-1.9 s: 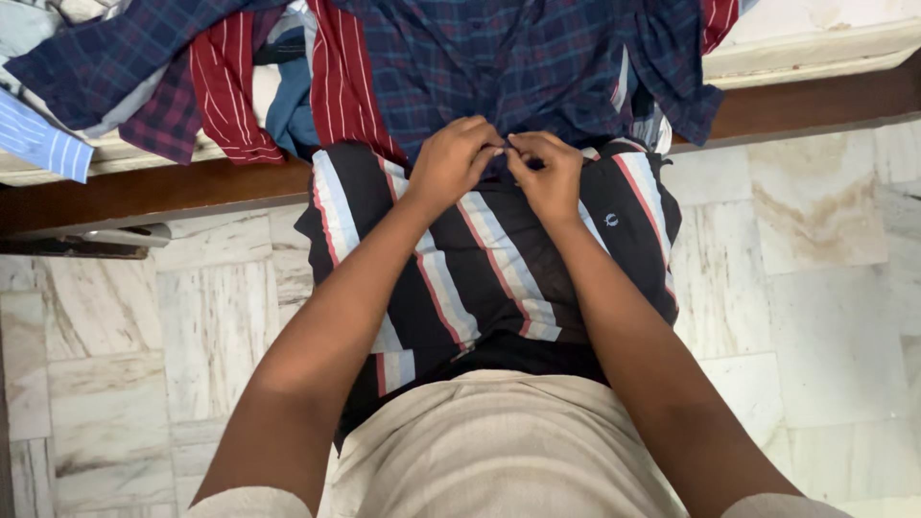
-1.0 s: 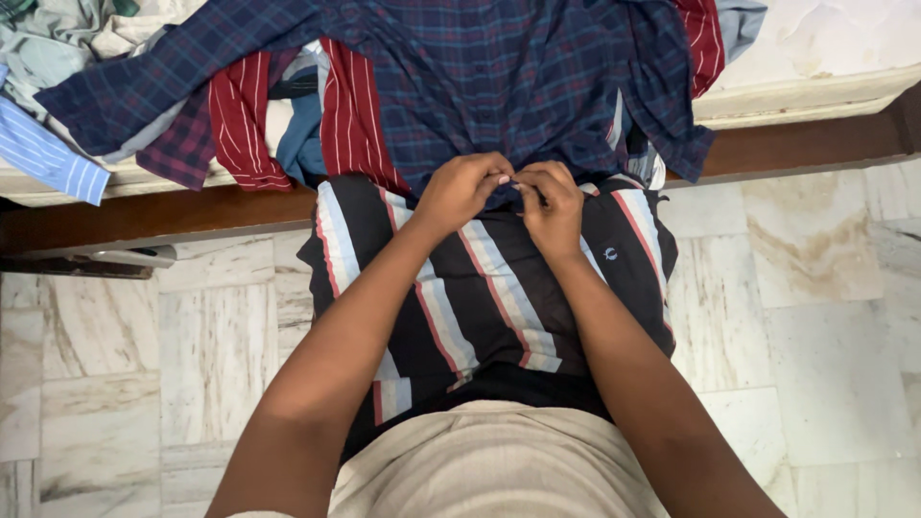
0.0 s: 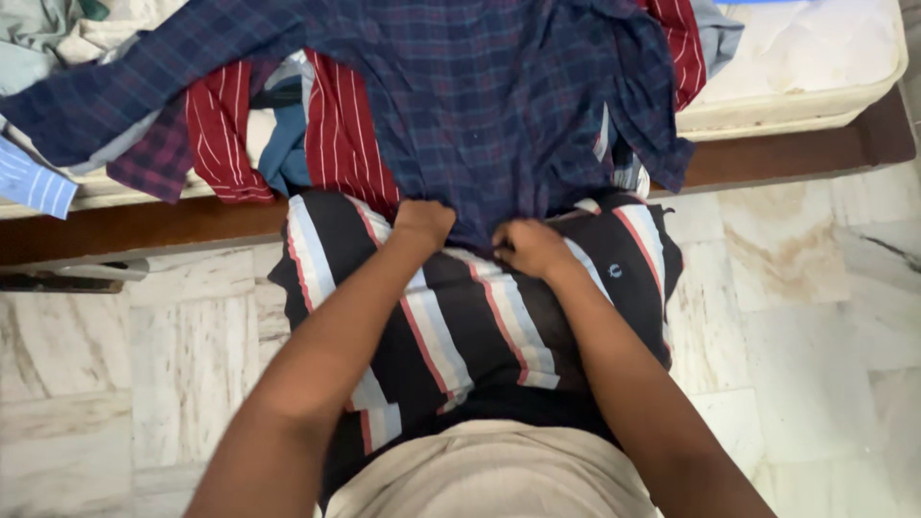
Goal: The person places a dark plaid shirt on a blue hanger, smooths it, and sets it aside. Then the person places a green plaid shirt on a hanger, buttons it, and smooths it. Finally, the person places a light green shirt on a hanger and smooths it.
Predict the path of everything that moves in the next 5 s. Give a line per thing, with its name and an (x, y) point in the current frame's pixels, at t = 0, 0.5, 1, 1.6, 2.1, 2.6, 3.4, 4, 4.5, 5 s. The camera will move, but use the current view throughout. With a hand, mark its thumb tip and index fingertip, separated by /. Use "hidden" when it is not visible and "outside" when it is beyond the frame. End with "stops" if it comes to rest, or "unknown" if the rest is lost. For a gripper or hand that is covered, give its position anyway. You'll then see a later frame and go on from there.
dark navy plaid shirt: (489, 94) (493, 67) (485, 30) (496, 72) (482, 126) (481, 142) (481, 148) (480, 140) (474, 131) (478, 128)
blue plastic hanger: hidden outside outside outside (496, 82) (471, 83) (475, 94) (471, 50) (466, 40) (469, 32)
left hand: (440, 231)/(444, 226) (376, 63)/(382, 59) outside (421, 2)/outside (439, 107)/(434, 65) (424, 91)/(417, 93) (409, 90)/(408, 103) (403, 76)/(397, 89) (404, 69)/(419, 87) (423, 76)/(397, 73)
right hand: (498, 244)/(497, 238) (602, 44)/(599, 45) outside outside (511, 90)/(526, 74) (534, 91)/(524, 77) (554, 56)/(527, 69) (527, 70)/(520, 48) (540, 43)/(514, 47) (534, 53)/(524, 44)

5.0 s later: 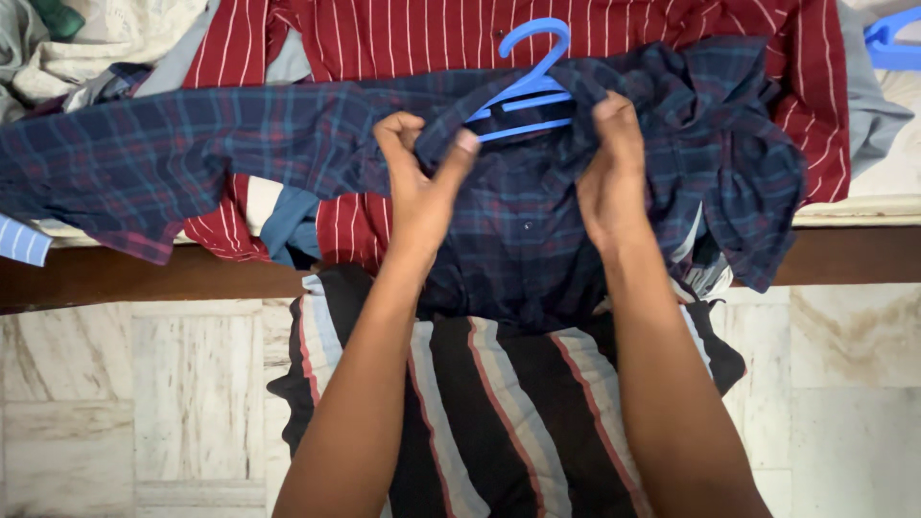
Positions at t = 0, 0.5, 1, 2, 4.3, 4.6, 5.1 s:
dark navy plaid shirt: (521, 194) (516, 192) (511, 185) (617, 155) (550, 60) (518, 72) (524, 148)
blue plastic hanger: (525, 101) (522, 107) (517, 78) outside hidden hidden hidden
left hand: (458, 141)/(425, 130) (462, 146)/(439, 155) (482, 169)/(485, 130) outside outside (386, 182)/(340, 178) (321, 177)/(313, 185)
right hand: (606, 116)/(591, 91) (558, 131)/(571, 168) (520, 148)/(536, 158) outside outside (703, 108)/(743, 104) (707, 195)/(699, 188)

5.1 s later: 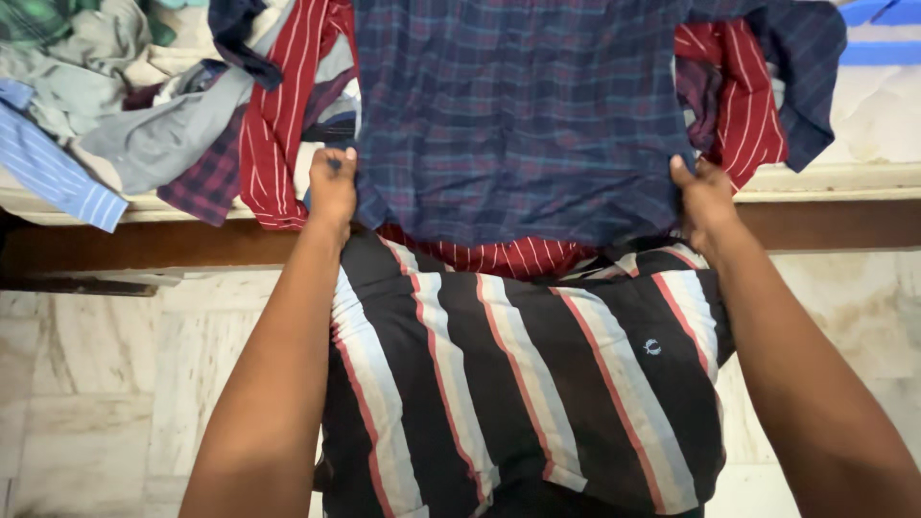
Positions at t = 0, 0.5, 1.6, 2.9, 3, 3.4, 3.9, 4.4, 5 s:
dark navy plaid shirt: (515, 79) (515, 81) (497, 20) stops
green plaid shirt: (65, 14) (65, 14) (65, 14) outside outside outside (609, 149) (574, 134) (596, 166)
left hand: (357, 148)/(349, 157) (366, 210)/(364, 203) (244, 194)/(250, 188) (563, 148)/(577, 45) (614, 318)/(661, 225) (473, 194)/(481, 141) (550, 216)/(501, 144) (545, 152)/(550, 155) (574, 156)/(576, 120)
right hand: (664, 162)/(659, 163) (655, 218)/(652, 213) (677, 131)/(687, 121) (393, 85)/(398, 22) (412, 31)/outside outside (639, 133)/(611, 139) (590, 196)/(633, 113) (706, 125)/(661, 79)

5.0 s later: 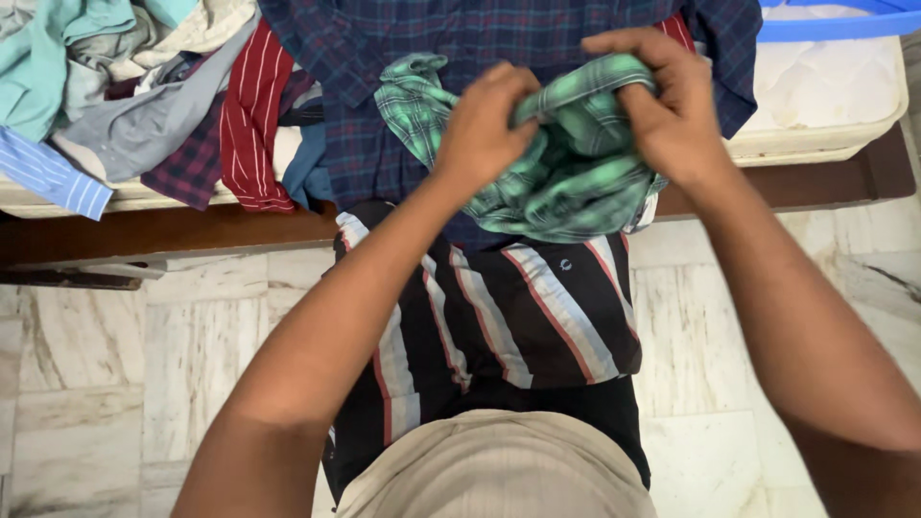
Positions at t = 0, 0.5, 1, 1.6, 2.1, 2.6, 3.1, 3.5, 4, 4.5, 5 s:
dark navy plaid shirt: (489, 36) (489, 36) (489, 36) (489, 36) (489, 36) (489, 36) (489, 36) (489, 36) (489, 36) outside outside
green plaid shirt: (561, 151) (566, 132) (534, 156) (530, 151) (542, 82) (515, 133) (514, 128) (516, 144) (517, 146) (527, 138) (531, 134)
left hand: (535, 121)/(535, 90) (385, 63)/(404, 35) (372, 64)/(363, 53) (328, 8)/outside outside outside (438, 93)/(430, 1) (434, 123)/(429, 18) (431, 128)/(430, 27) stops
right hand: (632, 86)/(595, 49) (771, 73)/(762, 57) (759, 30)/(760, 41) (810, 66)/(831, 29) outside outside (574, 120)/(569, 23) (555, 143)/(559, 37) (555, 141)/(560, 40) (765, 71)/(790, 75) outside

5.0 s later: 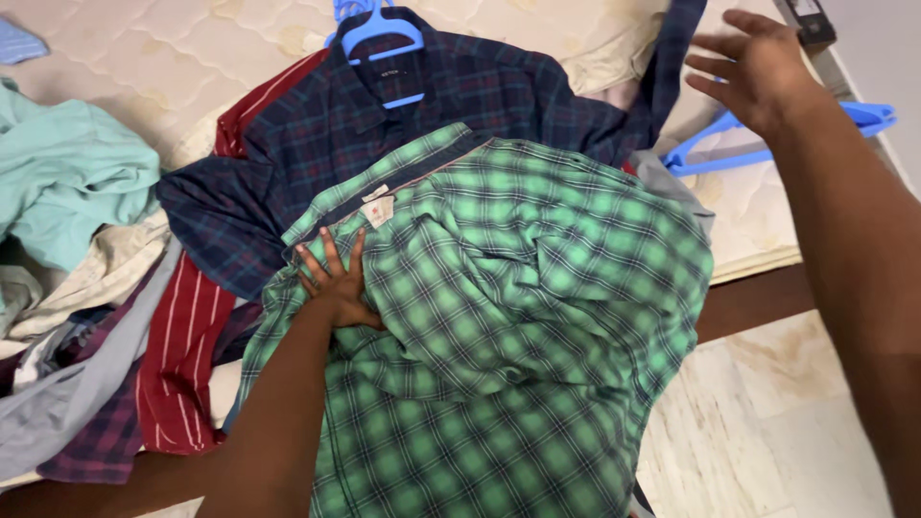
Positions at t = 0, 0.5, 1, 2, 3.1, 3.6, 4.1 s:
dark navy plaid shirt: (424, 115) (269, 151) stops
green plaid shirt: (489, 331) (489, 332) (489, 331) (464, 348) (489, 321) (486, 325) hidden
blue plastic hanger: (741, 137) (780, 119) (783, 108) (443, 157) (391, 196) (404, 197) (379, 202)
left hand: (386, 330)/(360, 230) (391, 331)/(366, 231) (390, 331)/(364, 232) (349, 271)/(367, 259) (283, 266)/(300, 264) (293, 270)/(306, 270) (273, 278)/(281, 279)
right hand: (722, 30)/(714, 30) (719, 180)/(721, 163) (737, 156)/(739, 155) (407, 279)/(393, 268) (490, 78)/(504, 71) (529, 56)/(537, 57) unknown

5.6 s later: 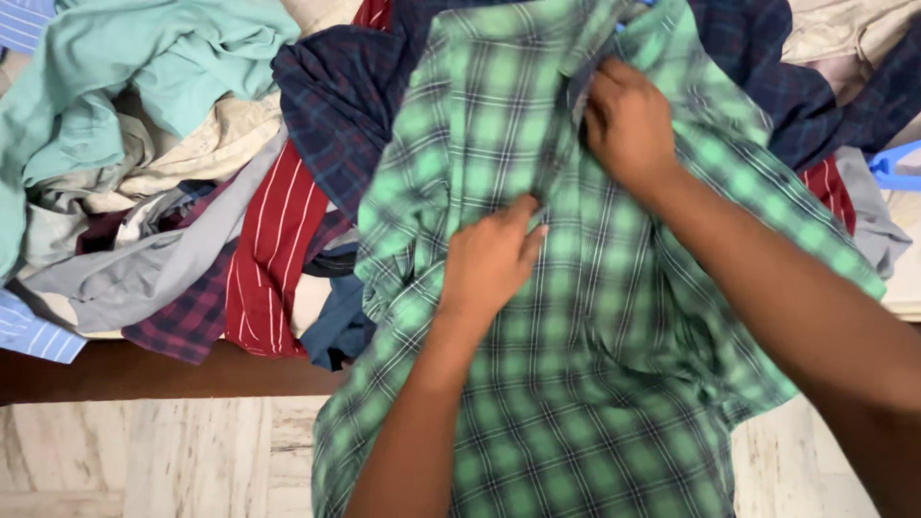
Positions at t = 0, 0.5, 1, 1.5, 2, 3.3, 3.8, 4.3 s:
green plaid shirt: (568, 273) (551, 264) (559, 283) (546, 277) (549, 282) (552, 286) (576, 278) (557, 284)
blue plastic hanger: (627, 20) (570, 26) stops
left hand: (542, 220)/(526, 203) (494, 219)/(489, 202) (504, 258)/(490, 244) (499, 472)/(485, 463) (422, 308)/(395, 311) (447, 258)/(450, 238) (532, 227)/(540, 198) (596, 210)/(595, 217)
right hand: (584, 109)/(583, 94) (557, 129)/(553, 82) (483, 200)/(487, 165) (490, 195)/(481, 165) (493, 200)/(482, 167) (494, 201)/(485, 168) (693, 160)/(716, 131) (598, 273)/(620, 251)

